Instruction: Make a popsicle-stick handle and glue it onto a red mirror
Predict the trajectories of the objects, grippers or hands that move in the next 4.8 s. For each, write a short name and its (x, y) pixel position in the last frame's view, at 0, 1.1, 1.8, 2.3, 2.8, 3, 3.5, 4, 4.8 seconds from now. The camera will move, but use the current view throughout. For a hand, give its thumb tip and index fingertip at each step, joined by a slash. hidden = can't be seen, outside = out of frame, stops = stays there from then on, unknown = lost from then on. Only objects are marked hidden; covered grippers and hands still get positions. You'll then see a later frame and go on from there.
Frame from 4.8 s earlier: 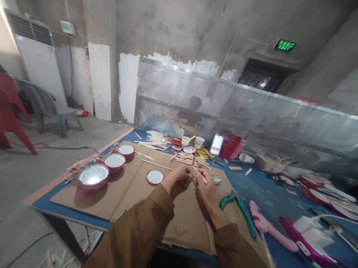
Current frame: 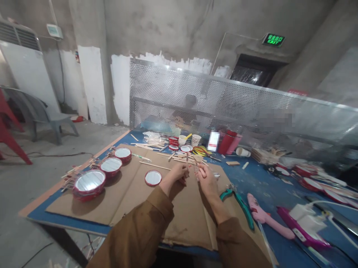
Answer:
peach marker: (202, 171) (192, 175) stops
left hand: (190, 170)/(189, 173) (191, 171)/(190, 173) (185, 165)/(185, 167) (184, 164)/(185, 166) (186, 167)/(186, 170) (186, 167)/(186, 170) (185, 164)/(183, 168) (186, 167)/(186, 169) (190, 168)/(190, 171)
right hand: (198, 171)/(196, 166) (193, 169)/(192, 179) (180, 182)/(182, 184) (185, 179)/(188, 173) (178, 188)/(178, 186) (178, 190)/(176, 190) (180, 184)/(177, 188) (181, 184)/(178, 185) (193, 172)/(189, 171)

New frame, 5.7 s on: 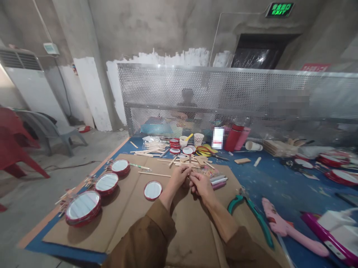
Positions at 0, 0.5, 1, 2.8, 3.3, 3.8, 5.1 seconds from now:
white marker with dark red end: (219, 180) (219, 180) (219, 180) (211, 174) (238, 179) (227, 197) (228, 197)
gray marker: (217, 177) (217, 177) (217, 177) (217, 177) (217, 177) (217, 177) (202, 186)
left hand: (192, 169)/(190, 174) (194, 171)/(192, 176) (193, 173)/(192, 178) (195, 180)/(191, 185) (194, 181)/(190, 185) (192, 179)/(190, 184) (192, 179)/(192, 182)
right hand: (188, 175)/(189, 179) (191, 180)/(187, 183) (191, 182)/(188, 186) (206, 171)/(208, 170) (236, 179)/(233, 174) (236, 179)/(231, 175) (194, 178)/(192, 180)

